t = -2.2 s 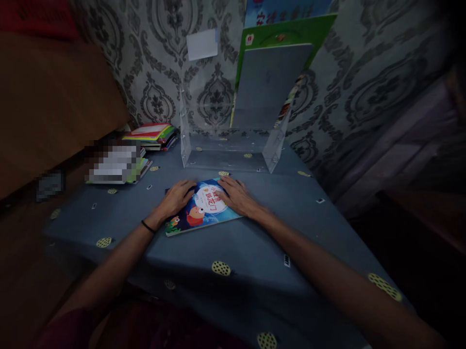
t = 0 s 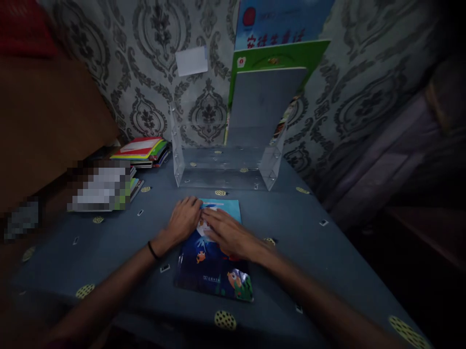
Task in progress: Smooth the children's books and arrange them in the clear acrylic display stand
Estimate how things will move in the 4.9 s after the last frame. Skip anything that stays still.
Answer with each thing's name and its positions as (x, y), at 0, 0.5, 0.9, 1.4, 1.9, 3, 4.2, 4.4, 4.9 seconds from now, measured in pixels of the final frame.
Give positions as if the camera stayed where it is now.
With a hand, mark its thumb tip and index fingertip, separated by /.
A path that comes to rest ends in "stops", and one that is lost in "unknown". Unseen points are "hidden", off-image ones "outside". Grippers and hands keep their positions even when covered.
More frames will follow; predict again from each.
blue children's book with orange fish on the cover: (216, 247) (215, 245) (214, 244) (215, 246) (214, 243) (214, 241) (213, 240) (214, 239) (214, 236)
left hand: (200, 210)/(201, 208) (199, 209)/(202, 205) (200, 208)/(203, 205) (200, 209)/(203, 206) (200, 210)/(203, 206) (189, 206)/(190, 194) (191, 200)/(195, 201) (190, 198)/(195, 199) (189, 200)/(188, 195)
right hand: (204, 231)/(197, 216) (228, 218)/(226, 202) (229, 218)/(226, 202) (230, 218)/(226, 204) (232, 285)/(228, 239) (236, 296)/(231, 239) (228, 209)/(224, 213) (229, 208)/(225, 212) (233, 205)/(220, 210)

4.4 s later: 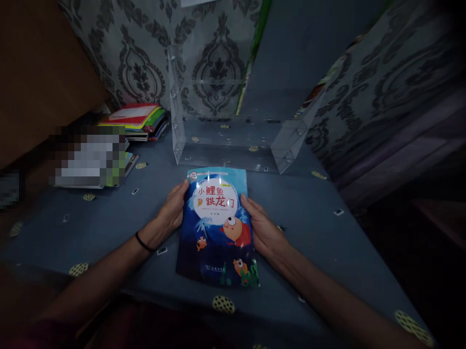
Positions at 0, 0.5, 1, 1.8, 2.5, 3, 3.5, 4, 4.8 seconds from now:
left hand: (191, 179)/(197, 180) (190, 180)/(189, 175) (217, 197)/(222, 188) (230, 188)/(240, 184) (231, 188)/(239, 185) (230, 187)/(238, 185) (217, 183)/(223, 180) (209, 181)/(215, 177) (209, 182)/(215, 179)
right hand: (237, 193)/(231, 197) (241, 189)/(225, 193) (239, 199)/(239, 198) (244, 201)/(231, 195) (259, 253)/(245, 244) (263, 269)/(249, 261) (252, 232)/(238, 226) (233, 189)/(223, 183) (232, 190)/(223, 183)

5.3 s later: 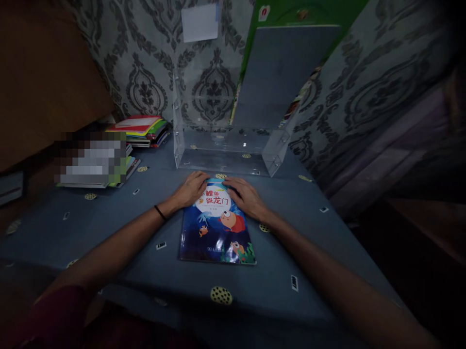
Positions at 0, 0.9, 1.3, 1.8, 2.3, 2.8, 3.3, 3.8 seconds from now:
left hand: (206, 182)/(212, 180) (207, 182)/(213, 181) (207, 182)/(213, 180) (207, 182)/(213, 180) (207, 183)/(212, 181) (202, 186)/(203, 183) (204, 181)/(204, 182) (219, 196)/(221, 187)

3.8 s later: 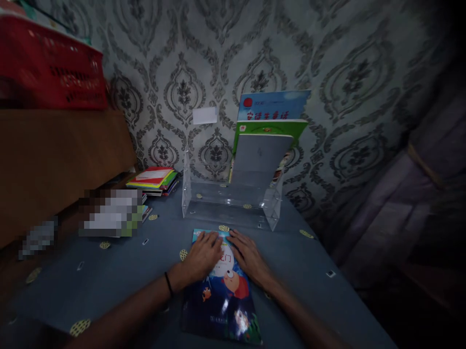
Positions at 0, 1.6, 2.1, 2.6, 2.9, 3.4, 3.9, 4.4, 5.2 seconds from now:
blue children's book with orange fish on the cover: (219, 282) (218, 275) (220, 274) (217, 267) (218, 259) (218, 262) (219, 275) (218, 276) (217, 273)
left hand: (220, 250)/(223, 240) (227, 270)/(234, 261) (226, 270)/(235, 260) (225, 268)/(234, 256) (203, 251)/(210, 239) (204, 249)/(211, 238) (206, 254)/(215, 241) outside/(255, 305) (219, 269)/(226, 260)

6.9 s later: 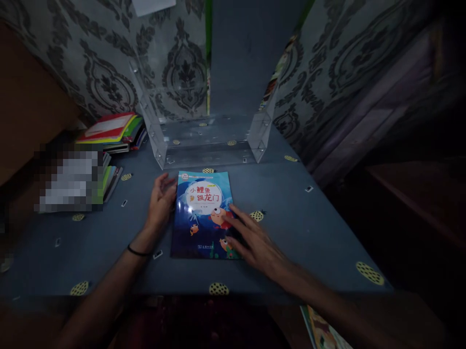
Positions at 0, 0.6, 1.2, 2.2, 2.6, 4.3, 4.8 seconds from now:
blue children's book with orange fish on the cover: (205, 214) (201, 208) (202, 209) (203, 216) (201, 211) (197, 213) (196, 203)
right hand: (227, 238)/(220, 216) (220, 195)/(219, 185) (219, 196)/(208, 196) (219, 205)/(207, 199) (218, 201)/(210, 201) (214, 212)/(204, 199) (202, 201)/(193, 190)

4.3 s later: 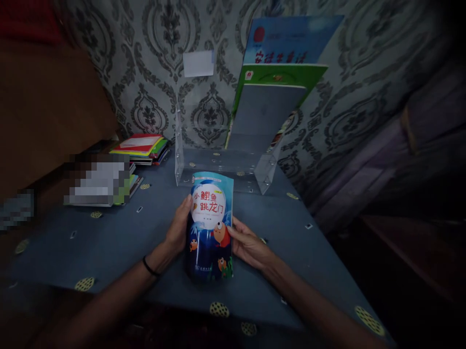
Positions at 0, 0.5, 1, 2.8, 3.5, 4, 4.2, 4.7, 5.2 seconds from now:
blue children's book with orange fish on the cover: (210, 226) (212, 216) (196, 219) (202, 235) (202, 232) (203, 232) (203, 231) (205, 232) (208, 232)
left hand: (192, 195)/(204, 195) (210, 201)/(205, 194) (206, 204)/(201, 199) (199, 202)/(201, 201) (237, 234)/(234, 215) (235, 226)/(237, 215) (236, 229)/(237, 215) (203, 215)/(205, 206) (197, 224)/(193, 226)
right hand: (226, 227)/(217, 216) (222, 213)/(212, 205) (201, 220)/(194, 212) (223, 213)/(217, 200) (248, 207)/(239, 202) (254, 205)/(245, 198) (255, 205)/(246, 197) (241, 217)/(231, 214) (232, 217)/(222, 209)

